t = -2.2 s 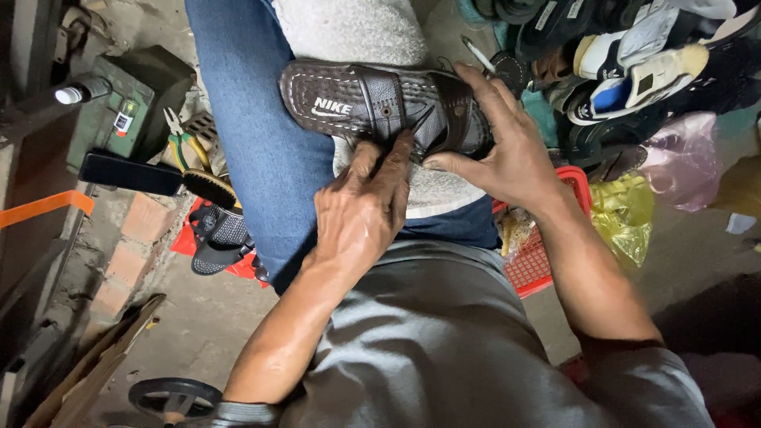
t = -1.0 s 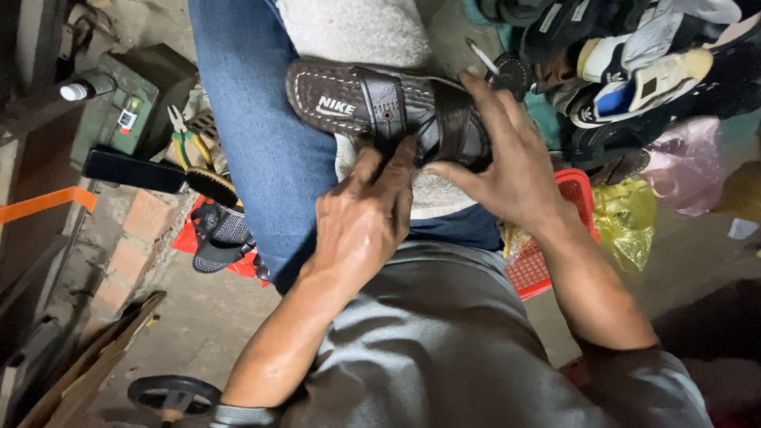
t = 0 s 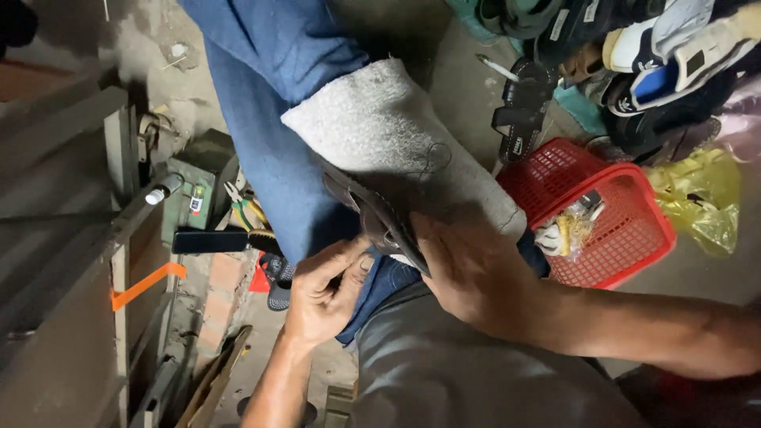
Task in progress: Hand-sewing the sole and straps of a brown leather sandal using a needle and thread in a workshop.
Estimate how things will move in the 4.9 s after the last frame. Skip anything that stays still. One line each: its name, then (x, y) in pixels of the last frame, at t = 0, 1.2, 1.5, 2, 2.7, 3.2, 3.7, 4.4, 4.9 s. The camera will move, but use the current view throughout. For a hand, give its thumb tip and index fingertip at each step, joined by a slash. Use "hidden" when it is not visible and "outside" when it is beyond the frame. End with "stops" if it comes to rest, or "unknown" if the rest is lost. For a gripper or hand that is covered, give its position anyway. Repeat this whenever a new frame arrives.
brown leather Nike sandal: (375, 216) (384, 223) (384, 242) (357, 247) (358, 253) (351, 257) (349, 346) (382, 271) (402, 235)
sewing awl needle: (338, 279) (356, 279) (393, 227) hidden hidden (279, 259) (315, 284) (319, 267) (376, 259)
dark sewing thread: (433, 160) (434, 175) (433, 175) (448, 158) (371, 257) (348, 259) (330, 261) (339, 237) hidden
left hand: (368, 262)/(372, 236) (378, 251)/(383, 225) (367, 263)/(378, 255) (338, 283)/(346, 264) (348, 273)/(344, 276) (310, 253)/(293, 272) (316, 287)/(307, 311) (322, 273)/(329, 293) (399, 250)/(391, 243)
right hand: (422, 260)/(415, 218) (430, 254)/(426, 233) (406, 316)/(396, 243) (405, 245)/(406, 240) (391, 274)/(353, 244) (390, 262)/(376, 253) (427, 425)/(413, 418) (383, 267)/(353, 244) (429, 240)/(421, 191)

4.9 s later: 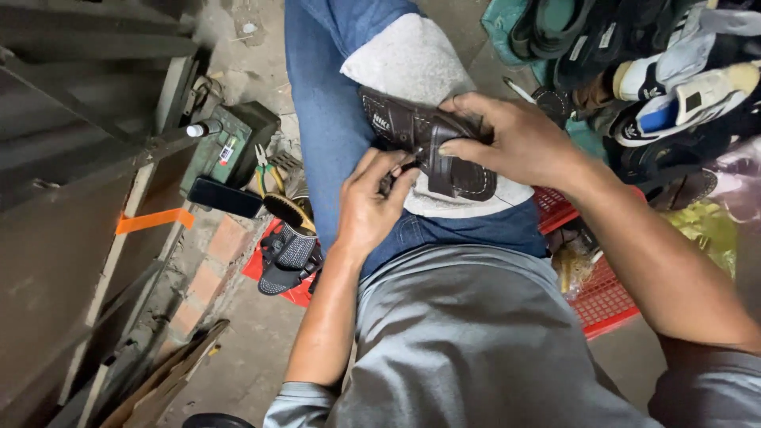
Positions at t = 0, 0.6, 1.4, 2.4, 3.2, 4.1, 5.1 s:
brown leather Nike sandal: (426, 143) (434, 149) (429, 164) (398, 189) (419, 212) (464, 287) (534, 258)
sewing awl needle: (395, 175) (414, 207) (372, 197) (360, 213) (401, 215) (453, 277) (503, 252)
left hand: (417, 171)/(412, 158) (434, 196)/(428, 216) (384, 198)/(385, 195) (377, 194)/(384, 195) (410, 218)/(416, 220) (454, 293)/(462, 286) (520, 262)/(522, 264)
right hand: (448, 154)/(448, 112) (459, 147)/(479, 160) (440, 188)/(468, 181) (441, 192)/(418, 208) (444, 263)/(489, 249) (528, 336)/(528, 326) (557, 290)/(567, 292)

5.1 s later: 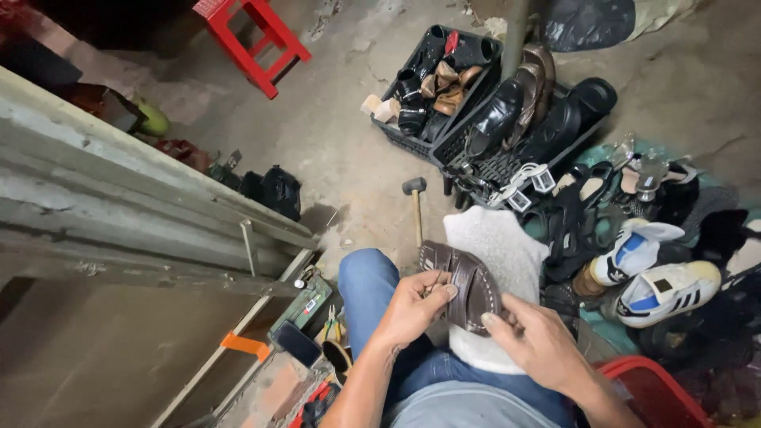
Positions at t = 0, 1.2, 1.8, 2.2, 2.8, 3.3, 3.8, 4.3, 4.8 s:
brown leather Nike sandal: (461, 285) (408, 252) (416, 245) (416, 244) (417, 248) (418, 249) (420, 253) (418, 252) (406, 254)
sewing awl needle: (445, 281) (396, 263) (411, 254) (411, 251) (409, 253) (419, 263) (416, 265) (418, 264) (412, 261)
left hand: (454, 286)/(458, 292) (387, 289)/(390, 268) (400, 273)/(408, 257) (401, 265)/(410, 256) (402, 269)/(412, 259) (407, 271)/(417, 265) (413, 272)/(421, 263) (409, 271)/(418, 263) (393, 267)/(399, 269)
right hand: (488, 318)/(502, 330) (432, 283)/(450, 292) (451, 268)/(467, 281) (454, 267)/(472, 281) (434, 272)/(453, 279) (434, 289)/(444, 285) (436, 292)/(440, 276) (437, 293)/(442, 279) (440, 266)/(451, 254)

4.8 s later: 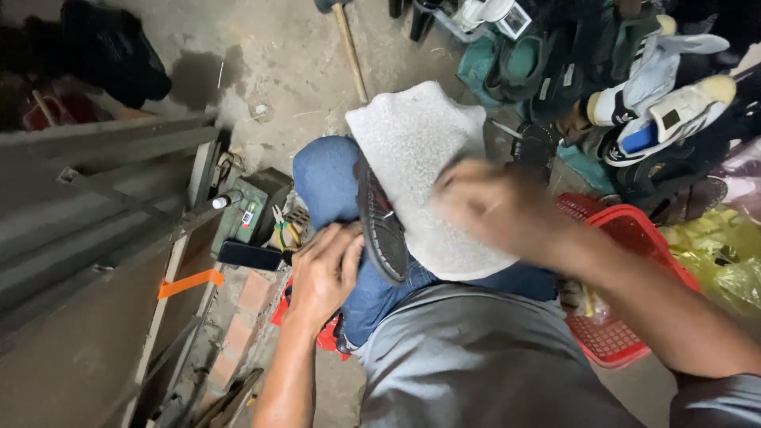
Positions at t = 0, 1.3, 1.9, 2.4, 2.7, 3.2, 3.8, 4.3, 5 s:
brown leather Nike sandal: (380, 216) (381, 221) (368, 226) (376, 227) (368, 235) (354, 201) (380, 229) (400, 209) (407, 191)
sewing awl needle: (388, 215) (394, 215) (345, 257) (328, 280) (332, 279) (328, 282) (361, 287) (410, 296) (397, 226)
dark sewing thread: (416, 204) (407, 212) (380, 235) (360, 252) (363, 245) (447, 205) (452, 205) (444, 270) (485, 192)
left hand: (363, 236)/(370, 229) (370, 225)/(375, 239) (359, 240)/(345, 271) (342, 282)/(325, 303) (344, 278)/(330, 293) (333, 290)/(348, 277) (386, 276)/(381, 291) (438, 300)/(446, 263) (408, 227)/(422, 216)
right hand: (434, 219)/(445, 189) (416, 226)/(392, 198) (396, 229)/(374, 201) (414, 243)/(412, 252) (386, 261)/(367, 235) (343, 261)/(340, 252) (390, 279)/(388, 278) (446, 248)/(425, 243) (467, 252)/(456, 252)

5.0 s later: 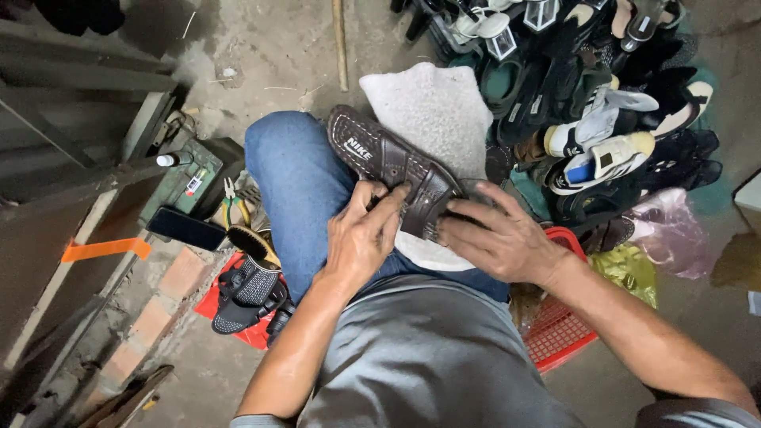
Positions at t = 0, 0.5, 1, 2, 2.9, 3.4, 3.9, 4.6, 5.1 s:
brown leather Nike sandal: (395, 169) (398, 171) (391, 171) (360, 183) (369, 192) (380, 195) (370, 198) (383, 195) (390, 186)
sewing awl needle: (380, 202) (388, 213) (366, 223) (320, 228) (346, 241) (359, 240) (348, 256) (368, 250) (366, 252)
dark sewing thread: (471, 181) (470, 179) (454, 181) (423, 186) (451, 186) hidden hidden hidden hidden
left hand: (392, 204)/(408, 195) (395, 208)/(406, 202) (383, 227)/(406, 220) (351, 233)/(349, 246) (352, 239)/(369, 229) (371, 237)/(393, 225) (364, 250)/(382, 229) (383, 242)/(398, 221) (387, 239)/(401, 217)
right hand: (451, 233)/(438, 234) (440, 250)/(447, 245) (430, 240)/(432, 238) (350, 335)/(339, 271) (399, 219)/(388, 188) (516, 162)/(509, 145) (406, 243)/(413, 253) (402, 265)/(442, 251) (421, 237)/(428, 244)

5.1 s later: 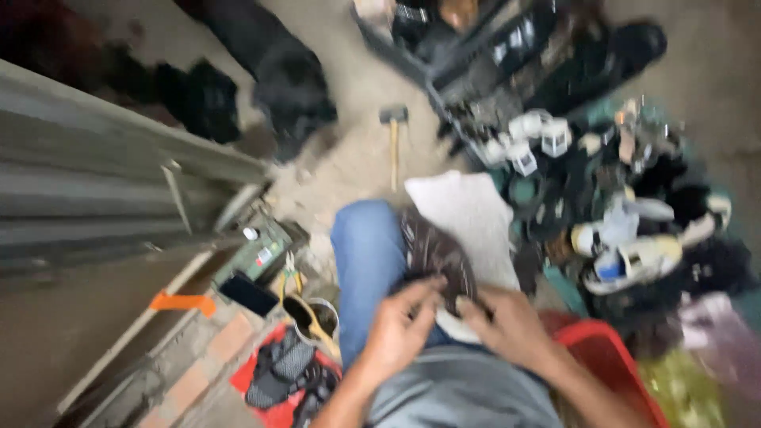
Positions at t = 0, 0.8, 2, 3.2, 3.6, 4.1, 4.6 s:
brown leather Nike sandal: (436, 259) (446, 252) (451, 240) (449, 237) (450, 237) (454, 237) (448, 244)
sewing awl needle: (416, 309) (436, 266) (450, 245) (463, 248) (466, 248) (464, 250) (452, 254)
left hand: (434, 298)/(446, 283) (423, 296)/(435, 266) (438, 267)/(450, 256) (451, 272)/(466, 261) (452, 274)/(466, 262) (450, 277)/(467, 264) (434, 278)/(455, 263)
right hand: (463, 303)/(468, 312) (473, 305)/(477, 329) (497, 270)/(501, 300) (497, 270)/(500, 298) (496, 267)/(498, 295) (481, 264)/(492, 273) (465, 272)/(475, 278)

